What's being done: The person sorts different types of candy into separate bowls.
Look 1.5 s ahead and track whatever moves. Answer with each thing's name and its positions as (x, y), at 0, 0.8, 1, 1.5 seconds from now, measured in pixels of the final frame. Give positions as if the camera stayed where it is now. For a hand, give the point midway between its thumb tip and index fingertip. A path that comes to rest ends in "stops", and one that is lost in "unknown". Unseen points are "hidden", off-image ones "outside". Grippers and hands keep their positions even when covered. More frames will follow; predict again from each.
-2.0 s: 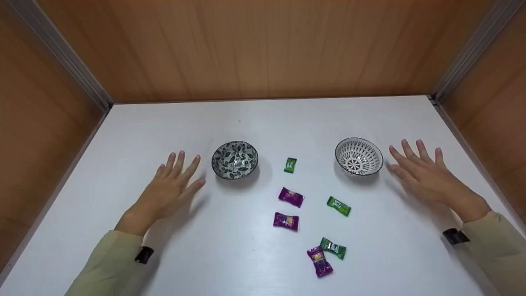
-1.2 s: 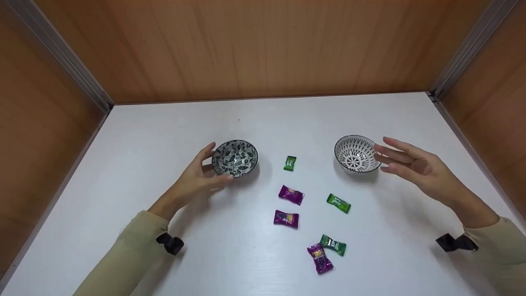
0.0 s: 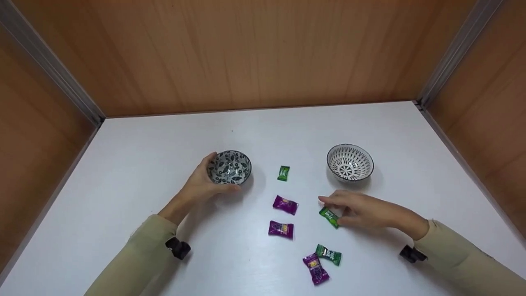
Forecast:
light green wrapped candy: (330, 217) (330, 223) (329, 220) (319, 216)
right hand: (325, 213) (325, 220) (324, 220) (313, 218)

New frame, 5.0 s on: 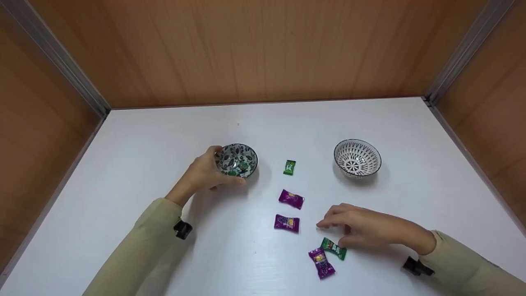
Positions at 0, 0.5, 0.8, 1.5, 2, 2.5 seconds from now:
dark green wrapped candy: (334, 248) (330, 248) (330, 247) (321, 234) (298, 201) (263, 167)
right hand: (325, 236) (322, 246) (322, 248) (316, 235) (292, 203) (255, 165)

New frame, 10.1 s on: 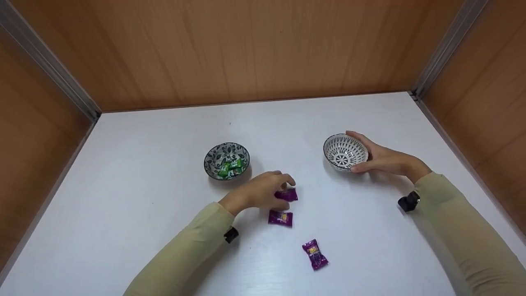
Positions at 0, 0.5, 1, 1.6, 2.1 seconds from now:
purple wrapped candy: (287, 195) (287, 190) (293, 190) (316, 174) (335, 152)
left hand: (288, 195) (288, 196) (292, 199) (316, 184) (339, 151)

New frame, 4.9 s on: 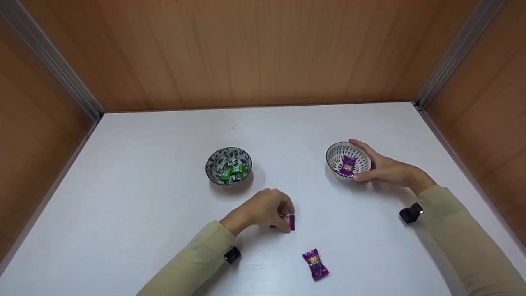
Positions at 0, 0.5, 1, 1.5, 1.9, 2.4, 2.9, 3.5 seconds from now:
purple wrapped candy: (284, 222) (285, 220) (286, 220) (294, 214) (307, 208) (321, 198) (329, 188) (338, 173)
left hand: (288, 224) (288, 224) (288, 224) (296, 215) (310, 209) (326, 200) (335, 190) (344, 173)

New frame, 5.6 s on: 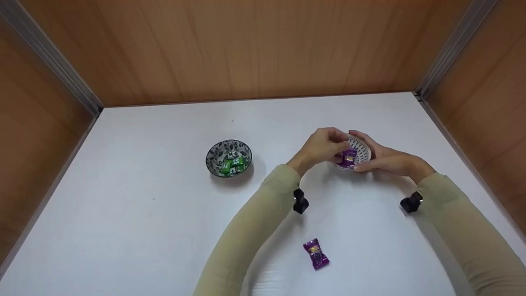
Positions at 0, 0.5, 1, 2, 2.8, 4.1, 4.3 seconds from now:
purple wrapped candy: (316, 253) (316, 253) (316, 253) (318, 264) (328, 244) (347, 156) (344, 152)
left hand: (346, 144) (348, 158) (330, 201) (320, 261) (329, 242) (342, 155) (341, 148)

